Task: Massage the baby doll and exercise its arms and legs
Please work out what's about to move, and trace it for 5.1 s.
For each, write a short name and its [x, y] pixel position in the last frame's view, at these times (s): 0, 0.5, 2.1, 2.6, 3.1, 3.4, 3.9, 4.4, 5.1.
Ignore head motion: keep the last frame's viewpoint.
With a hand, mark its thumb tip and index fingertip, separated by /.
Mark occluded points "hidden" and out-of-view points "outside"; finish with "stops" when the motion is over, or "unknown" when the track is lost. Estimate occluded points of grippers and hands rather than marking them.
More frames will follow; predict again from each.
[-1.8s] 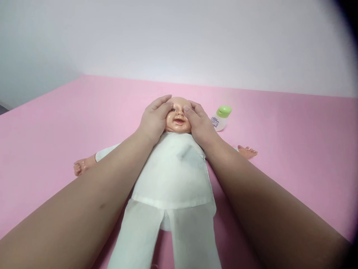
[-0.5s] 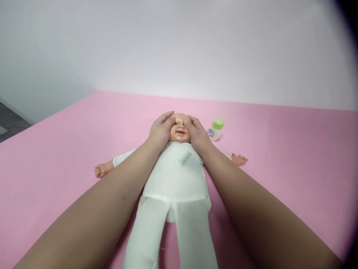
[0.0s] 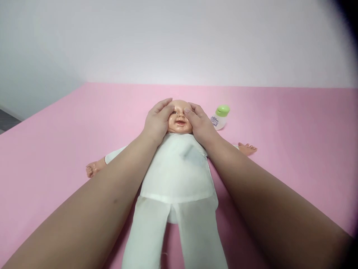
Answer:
baby doll in white outfit: [177, 180] [177, 180] [175, 166] [174, 170] [175, 169] [176, 168] [176, 172] [176, 171] [179, 170]
left hand: [173, 106]/[173, 100] [174, 106]/[173, 99] [173, 106]/[169, 100] [171, 108]/[168, 101] [166, 109]/[165, 102] [164, 110]/[163, 102] [172, 110]/[165, 104] [167, 107]/[166, 103] [176, 107]/[169, 105]
right hand: [185, 109]/[185, 105] [185, 108]/[185, 105] [181, 108]/[181, 106] [177, 109]/[182, 108] [182, 109]/[180, 104] [182, 112]/[181, 100] [175, 112]/[180, 104] [183, 106]/[183, 104] [177, 108]/[184, 103]

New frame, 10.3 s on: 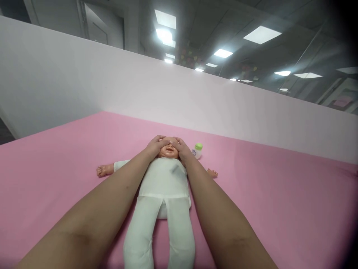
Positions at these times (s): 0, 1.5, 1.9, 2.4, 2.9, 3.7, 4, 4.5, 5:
baby doll in white outfit: [165, 188] [166, 178] [166, 178] [164, 178] stops
left hand: [170, 141]/[167, 139] [167, 144]/[163, 135] [166, 145]/[161, 136] [160, 140]/[160, 137] [168, 144]/[164, 141] [164, 144]/[162, 142] [160, 141]/[162, 140] [165, 145]/[163, 141] [164, 145]/[162, 142]

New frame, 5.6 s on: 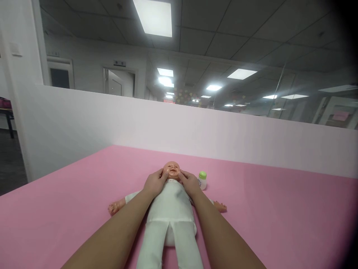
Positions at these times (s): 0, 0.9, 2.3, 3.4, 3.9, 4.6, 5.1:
right hand: [178, 173]/[177, 171] [175, 176]/[177, 171] [173, 178]/[177, 170] [179, 172]/[177, 170] [175, 175]/[177, 170] [174, 178]/[176, 168] [178, 173]/[177, 168]

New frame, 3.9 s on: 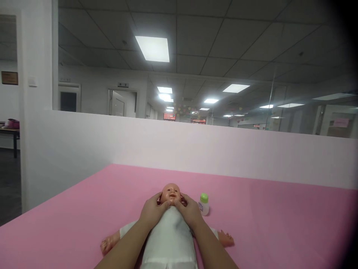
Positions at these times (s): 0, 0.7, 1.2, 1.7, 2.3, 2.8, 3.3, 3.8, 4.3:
left hand: [169, 201]/[167, 195] [169, 201]/[165, 193] [168, 197]/[165, 192] [166, 194]/[168, 193] [173, 199]/[169, 196] [168, 195]/[168, 195] [174, 200]/[169, 197] [173, 197]/[169, 197] [167, 193]/[169, 196]
right hand: [176, 200]/[178, 193] [174, 203]/[176, 191] [178, 197]/[178, 191] [182, 194]/[179, 193] [177, 201]/[179, 193] [182, 195]/[179, 193] [176, 202]/[181, 198] [179, 201]/[179, 196] [183, 193]/[180, 196]

